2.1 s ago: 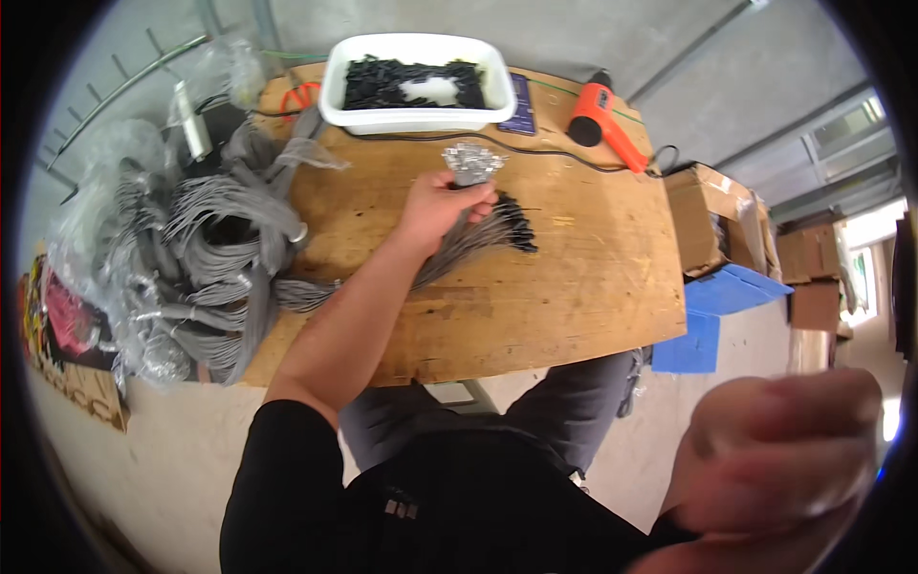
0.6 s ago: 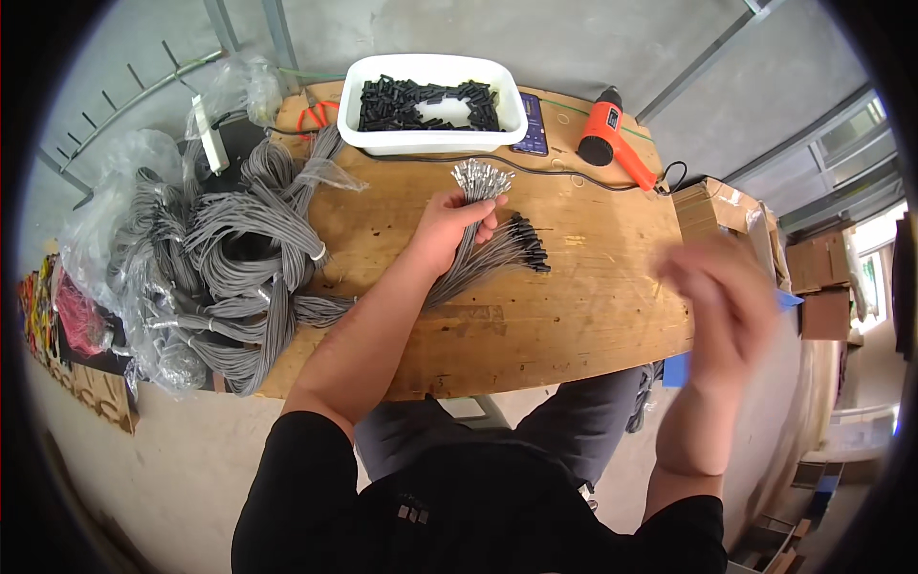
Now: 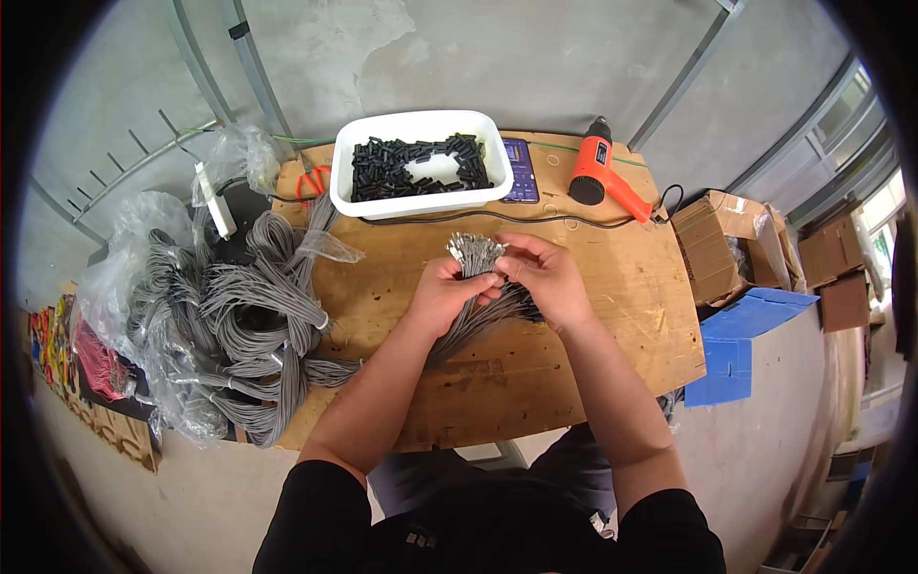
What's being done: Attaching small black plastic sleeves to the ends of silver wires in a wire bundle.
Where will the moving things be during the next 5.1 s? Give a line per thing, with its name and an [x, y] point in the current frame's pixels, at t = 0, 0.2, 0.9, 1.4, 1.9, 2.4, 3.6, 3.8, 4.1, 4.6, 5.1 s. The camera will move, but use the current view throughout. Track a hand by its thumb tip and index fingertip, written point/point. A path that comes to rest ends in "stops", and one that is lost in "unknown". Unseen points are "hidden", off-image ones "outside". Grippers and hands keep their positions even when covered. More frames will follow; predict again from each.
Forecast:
bundle of gray wires with silver terminals: [476, 264] [478, 264] [474, 260] [464, 258] [461, 260] [465, 263] [484, 260] [486, 255] [497, 247] stops
handful of black plastic sleeves: hidden hidden hidden hidden hidden hidden [412, 181] [388, 183] [387, 180] [407, 147] [433, 144]
left hand: [491, 275]/[495, 269] [493, 280]/[498, 273] [488, 279]/[495, 270] [480, 274]/[486, 271] [480, 283]/[482, 276] [484, 284]/[485, 281] [503, 271]/[507, 269] [505, 267]/[509, 268] [514, 261]/[513, 274] stops
right hand: [504, 262]/[499, 240] [511, 250]/[503, 244] [498, 261]/[495, 245] [479, 259]/[483, 241] [475, 260]/[483, 247] [475, 265]/[481, 252] [429, 201]/[415, 172] [396, 198]/[380, 170] [385, 202]/[372, 186] [402, 151]/[394, 143] [420, 122]/[417, 127]

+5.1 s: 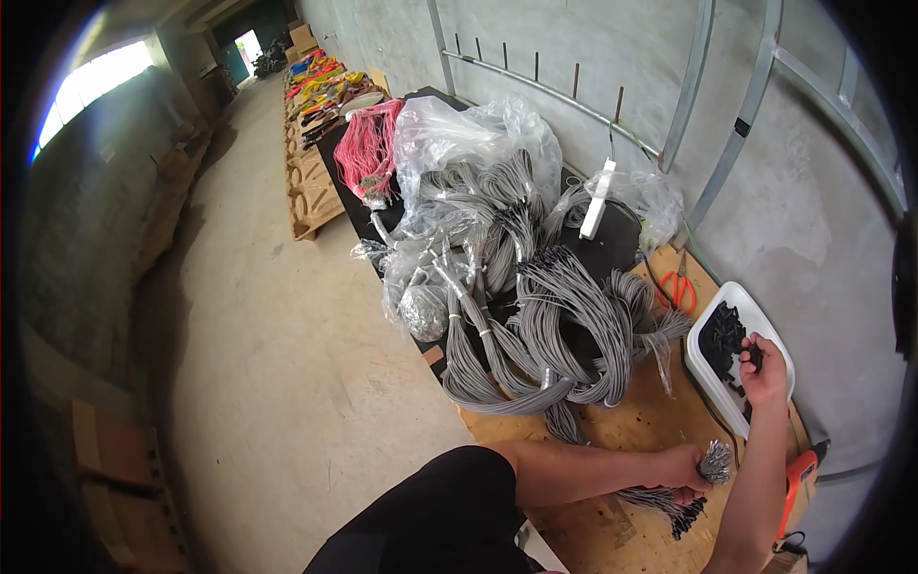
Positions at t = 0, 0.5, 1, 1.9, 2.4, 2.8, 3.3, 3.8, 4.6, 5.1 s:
bundle of gray wires with silver terminals: [713, 465] [713, 464] [709, 463] [702, 462] [696, 458] [691, 448] [689, 472] [691, 461] stops
handful of black plastic sleeves: [755, 356] [773, 349] [772, 358] [715, 513] [716, 502] [712, 513] [731, 505] [719, 506] [712, 517] [717, 509]
right hand: [764, 333]/[759, 332] [782, 332]/[769, 329] [782, 338]/[770, 333] [728, 494]/[724, 489] [709, 488]/[706, 491] [729, 492]/[721, 490] [747, 489]/[740, 488] [735, 492]/[732, 484] [727, 500]/[724, 493] [709, 499]/[712, 491]

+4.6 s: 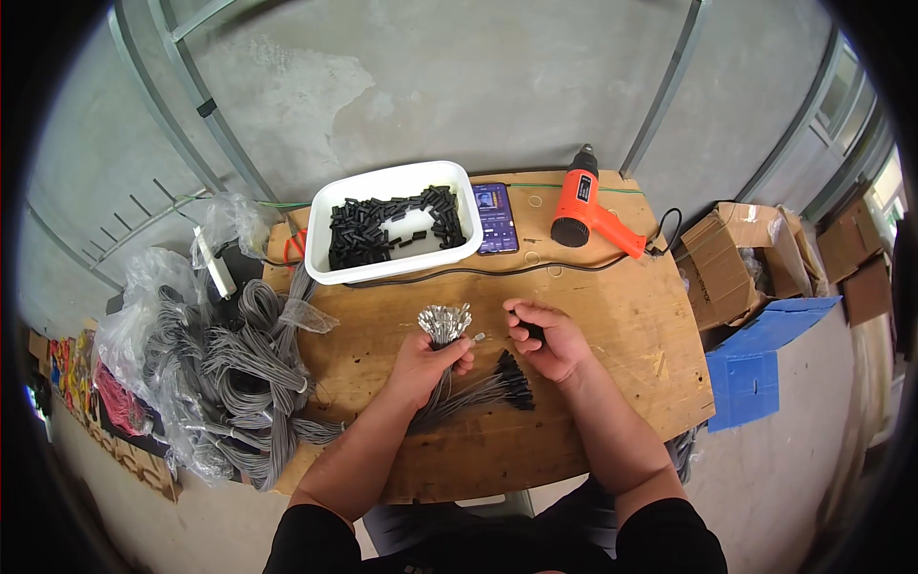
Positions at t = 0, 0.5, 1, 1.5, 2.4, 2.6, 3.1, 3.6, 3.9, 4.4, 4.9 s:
bundle of gray wires with silver terminals: [443, 330] [443, 329] [447, 329] [450, 329] [453, 331] [455, 331] [455, 332] [447, 336] [456, 345] [444, 335] [446, 335]
handful of black plastic sleeves: [532, 330] [525, 322] [523, 328] [523, 328] [522, 343] [521, 347] [520, 350] [522, 322] [508, 333] stops
small black plastic sleeve: [512, 311] [493, 328] [491, 331] [490, 335] [499, 332] [495, 337] [491, 340] [488, 337] hidden hidden hidden
left hand: [466, 342]/[468, 340] [465, 339]/[466, 339] [469, 340]/[471, 342] [472, 342]/[471, 344] [474, 342]/[475, 343] [474, 344]/[476, 344] [474, 346]/[476, 345] [469, 348]/[472, 338] [472, 357]/[478, 355] [463, 348]/[468, 342] [467, 347]/[468, 342]
right hand: [523, 307]/[512, 305] [502, 328]/[497, 319] [499, 332]/[494, 322] [498, 328]/[495, 326] [512, 317]/[503, 324] [507, 321]/[500, 328] [502, 326]/[496, 330] [502, 320]/[495, 315] [486, 338]/[479, 333] stops

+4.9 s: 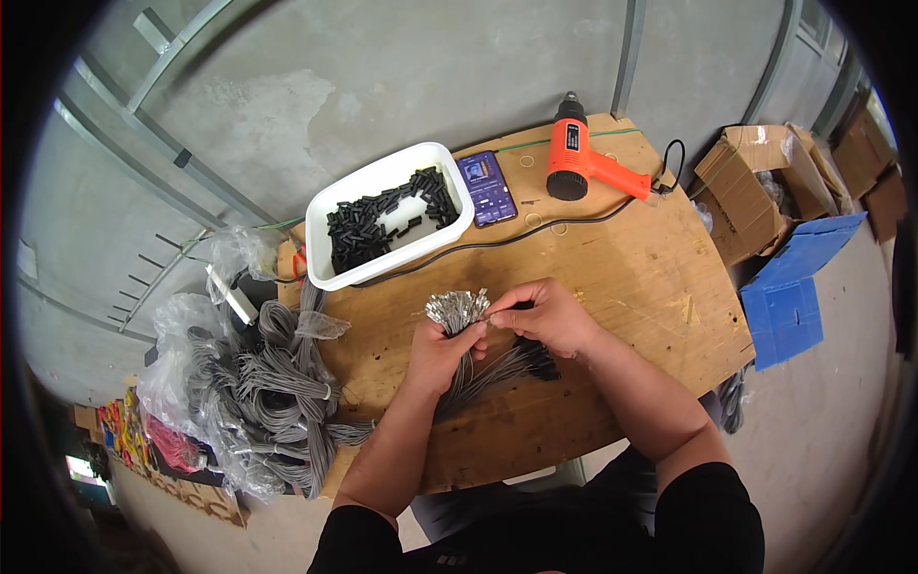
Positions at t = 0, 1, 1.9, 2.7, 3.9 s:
small black plastic sleeve: hidden [509, 290] [500, 305] stops
right hand: [495, 315]/[491, 316] [516, 282]/[513, 288] [509, 303]/[502, 293] [511, 305]/[505, 297] [514, 292]/[509, 298]

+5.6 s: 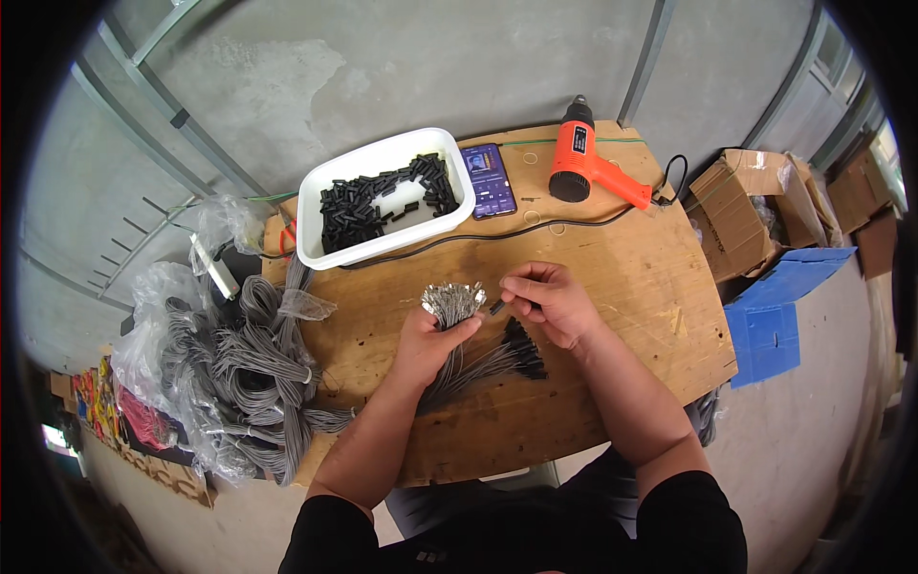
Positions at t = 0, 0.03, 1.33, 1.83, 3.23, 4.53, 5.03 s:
small black plastic sleeve: hidden hidden [511, 284] [495, 298] [494, 303] stops
right hand: [511, 281]/[509, 283] [510, 281]/[508, 283] [517, 280]/[504, 269] [505, 296]/[502, 288] [504, 298]/[499, 292] [508, 294]/[502, 297] [514, 284]/[510, 281]

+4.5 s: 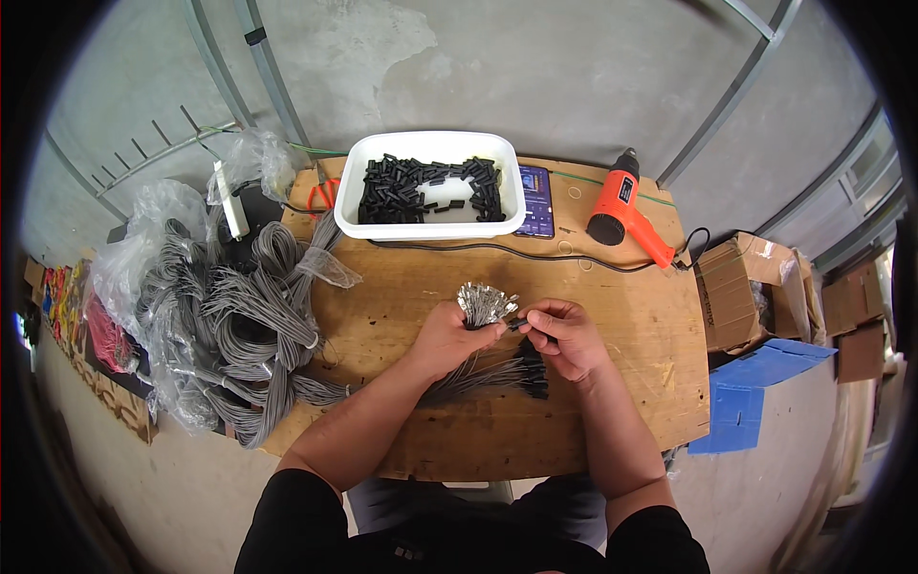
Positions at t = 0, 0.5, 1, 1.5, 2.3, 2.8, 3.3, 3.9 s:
handful of black plastic sleeves: [549, 337] [549, 327] [549, 316] [546, 316] [549, 320] [546, 329] [552, 313] [553, 313]
right hand: [533, 312]/[525, 313] [541, 304]/[535, 300] [525, 317]/[523, 314] [528, 317]/[523, 311] [541, 299]/[532, 292] [530, 310]/[525, 302] stops

